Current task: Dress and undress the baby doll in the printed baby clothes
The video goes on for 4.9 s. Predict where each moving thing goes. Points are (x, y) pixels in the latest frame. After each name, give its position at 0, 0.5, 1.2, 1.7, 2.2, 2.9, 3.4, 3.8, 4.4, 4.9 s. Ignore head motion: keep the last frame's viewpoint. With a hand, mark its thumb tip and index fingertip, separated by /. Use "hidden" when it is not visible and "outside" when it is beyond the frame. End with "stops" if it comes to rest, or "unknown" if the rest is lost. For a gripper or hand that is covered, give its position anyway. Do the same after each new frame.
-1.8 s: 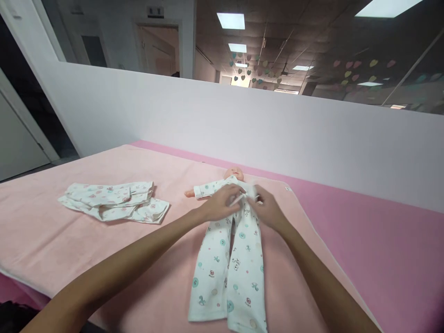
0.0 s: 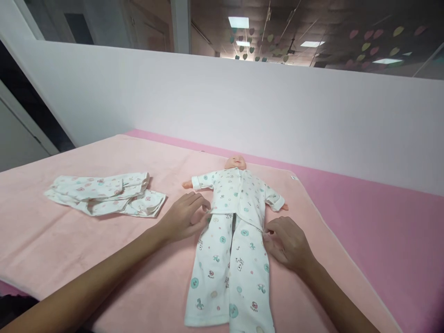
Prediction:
white printed baby shirt: (238, 192) (237, 187) (239, 189) (239, 199) (238, 200) (236, 202) (236, 200) stops
left hand: (206, 214)/(208, 210) (231, 212)/(232, 209) (231, 219)/(233, 216) (239, 195)/(239, 193) (242, 192)/(240, 194) (239, 193)/(238, 196) (239, 193)/(238, 195) (240, 191)/(239, 192) (243, 193)/(242, 193) (246, 191)/(238, 191)
right hand: (266, 232)/(267, 235) (244, 213)/(245, 216) (247, 213)/(250, 219) (246, 196)/(247, 196) (245, 196)/(246, 193) (242, 197)/(247, 194) (242, 193)/(247, 192) (243, 190)/(244, 195) stops

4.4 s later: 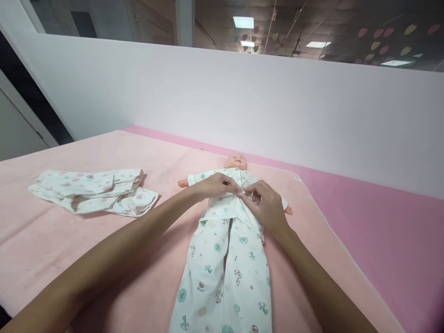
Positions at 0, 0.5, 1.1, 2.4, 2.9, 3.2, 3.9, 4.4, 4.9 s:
left hand: (241, 194)/(240, 194) (244, 192)/(236, 192) (241, 191)/(232, 192) (241, 176)/(240, 177) (242, 177)/(239, 176) (244, 177)/(238, 175) stops
right hand: (242, 192)/(246, 193) (243, 190)/(246, 197) (245, 191)/(246, 196) (244, 175)/(243, 178) (244, 179)/(243, 177) (244, 177)/(244, 177) (241, 179)/(243, 177) (241, 179)/(243, 178) (244, 175)/(245, 179)

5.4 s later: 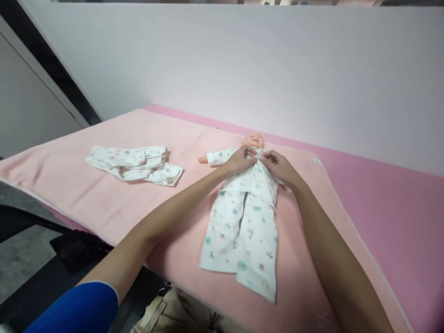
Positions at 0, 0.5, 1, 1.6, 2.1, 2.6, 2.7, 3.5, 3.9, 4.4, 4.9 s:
left hand: (257, 159)/(256, 154) (257, 163)/(257, 155) (253, 167)/(255, 148) (254, 150)/(253, 150) (254, 146)/(257, 148) (255, 147)/(259, 149) (255, 146)/(258, 149) (254, 149)/(256, 148) (254, 147)/(257, 148) stops
right hand: (259, 158)/(259, 158) (261, 159)/(261, 160) (261, 154)/(261, 149) (260, 155)/(261, 153) (258, 146)/(259, 145) (257, 149)/(257, 150) (256, 149)/(257, 150) (259, 148)/(259, 149) (256, 150)/(260, 149) unknown

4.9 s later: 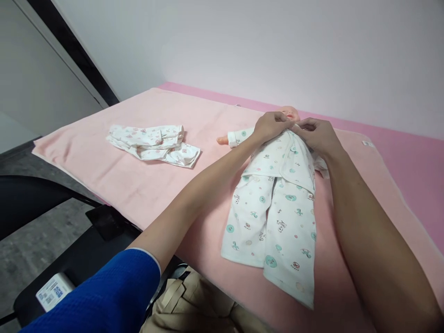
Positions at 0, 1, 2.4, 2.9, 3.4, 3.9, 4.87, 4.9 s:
right hand: (288, 129)/(293, 128) (294, 126)/(294, 125) (292, 128)/(298, 124) (292, 128)/(295, 126) (291, 128)/(294, 128) (295, 127)/(296, 127) stops

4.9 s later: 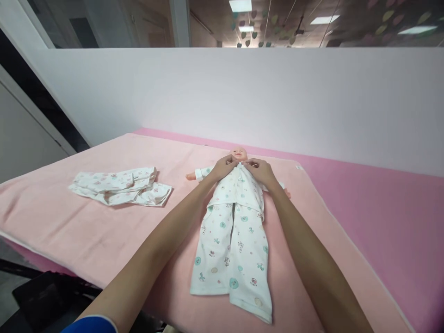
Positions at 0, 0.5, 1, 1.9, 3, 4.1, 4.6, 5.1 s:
left hand: (238, 161)/(238, 165) (224, 183)/(228, 172) unknown
right hand: (245, 164)/(243, 164) (251, 202)/(248, 183) (262, 221)/(259, 211) (217, 312)/(220, 299) (265, 317)/(268, 304) (238, 178)/(245, 176) (238, 185)/(243, 186) (241, 184)/(243, 185)

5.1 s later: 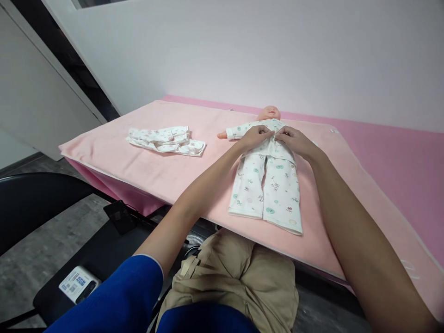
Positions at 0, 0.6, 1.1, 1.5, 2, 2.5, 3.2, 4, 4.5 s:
right hand: (276, 136)/(277, 138) (273, 136)/(277, 139) (276, 133)/(284, 136) (274, 124)/(280, 129) (276, 124)/(277, 127) (276, 122)/(277, 127) (278, 122)/(280, 126) (275, 119)/(278, 124) (281, 118)/(281, 123)

